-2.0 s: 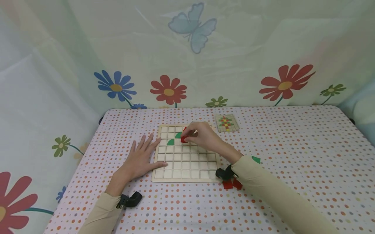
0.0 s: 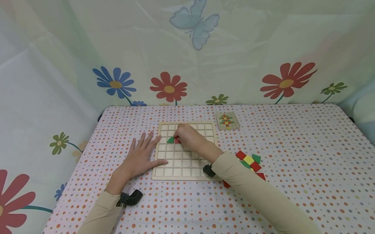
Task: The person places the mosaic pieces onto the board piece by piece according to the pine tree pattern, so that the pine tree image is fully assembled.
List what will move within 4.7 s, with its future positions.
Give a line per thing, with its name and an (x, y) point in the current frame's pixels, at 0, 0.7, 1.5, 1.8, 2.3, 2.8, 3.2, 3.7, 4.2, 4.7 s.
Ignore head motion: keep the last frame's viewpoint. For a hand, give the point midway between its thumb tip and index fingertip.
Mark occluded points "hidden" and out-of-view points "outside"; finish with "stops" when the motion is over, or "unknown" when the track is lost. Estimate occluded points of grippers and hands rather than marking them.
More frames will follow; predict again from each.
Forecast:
yellow square mosaic tile: (239, 171) (239, 171) (240, 172) (240, 172) (240, 172) (241, 171) (243, 170) (208, 147) (186, 139) (186, 140)
right hand: (184, 139) (202, 151) (244, 177) (245, 177) (245, 177) (245, 176) (246, 175) (216, 149) (193, 138) (192, 138)

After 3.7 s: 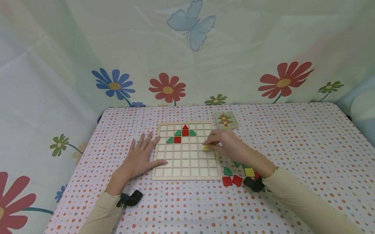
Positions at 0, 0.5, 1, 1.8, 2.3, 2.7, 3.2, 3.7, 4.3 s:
yellow square mosaic tile: (207, 147) (185, 139) stops
right hand: (214, 149) (192, 138) (191, 138) (192, 139) (191, 139) (194, 142) (194, 142) (209, 145) (244, 156)

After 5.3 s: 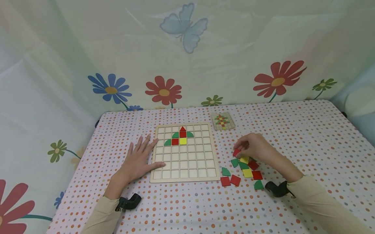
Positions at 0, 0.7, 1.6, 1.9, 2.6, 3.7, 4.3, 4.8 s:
red square mosaic tile: (237, 152) (206, 140) (191, 140) stops
right hand: (243, 154) (214, 140) (197, 139) (196, 139) (198, 140) (239, 166) stops

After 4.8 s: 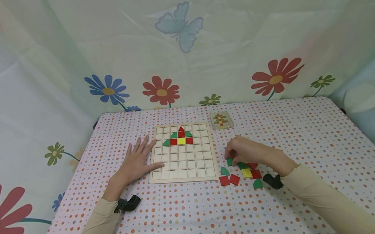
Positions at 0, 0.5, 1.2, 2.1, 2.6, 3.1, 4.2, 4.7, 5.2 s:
green quarter-circle mosaic tile: (230, 162) (231, 162) hidden (199, 138) (197, 140) stops
right hand: (236, 165) (238, 164) (222, 150) (206, 140) (203, 138) (202, 138) (202, 139) (220, 152) (226, 173)

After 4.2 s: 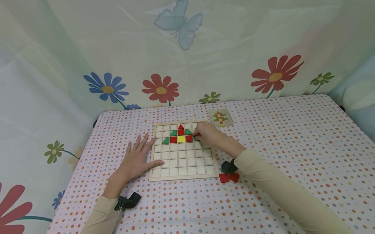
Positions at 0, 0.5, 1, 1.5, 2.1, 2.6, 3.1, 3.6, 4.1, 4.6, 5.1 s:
green quarter-circle mosaic tile: (224, 168) (224, 168) (223, 167) (223, 167) (218, 160) (199, 155) (182, 147) (173, 145) (174, 147) stops
right hand: (202, 137) (219, 150) (225, 171) (228, 170) (224, 166) (205, 158) (189, 148) (180, 144) (180, 146) stops

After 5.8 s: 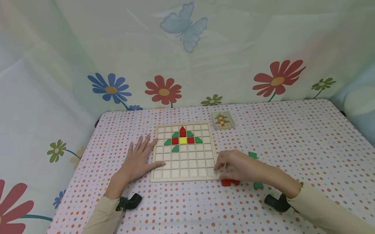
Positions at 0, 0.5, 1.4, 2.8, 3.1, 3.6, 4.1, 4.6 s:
red square mosaic tile: (226, 182) (226, 181) (226, 183) (183, 148) stops
right hand: (224, 176) (232, 185) (230, 188) (189, 146) (189, 146) (189, 147) (191, 148) (230, 153)

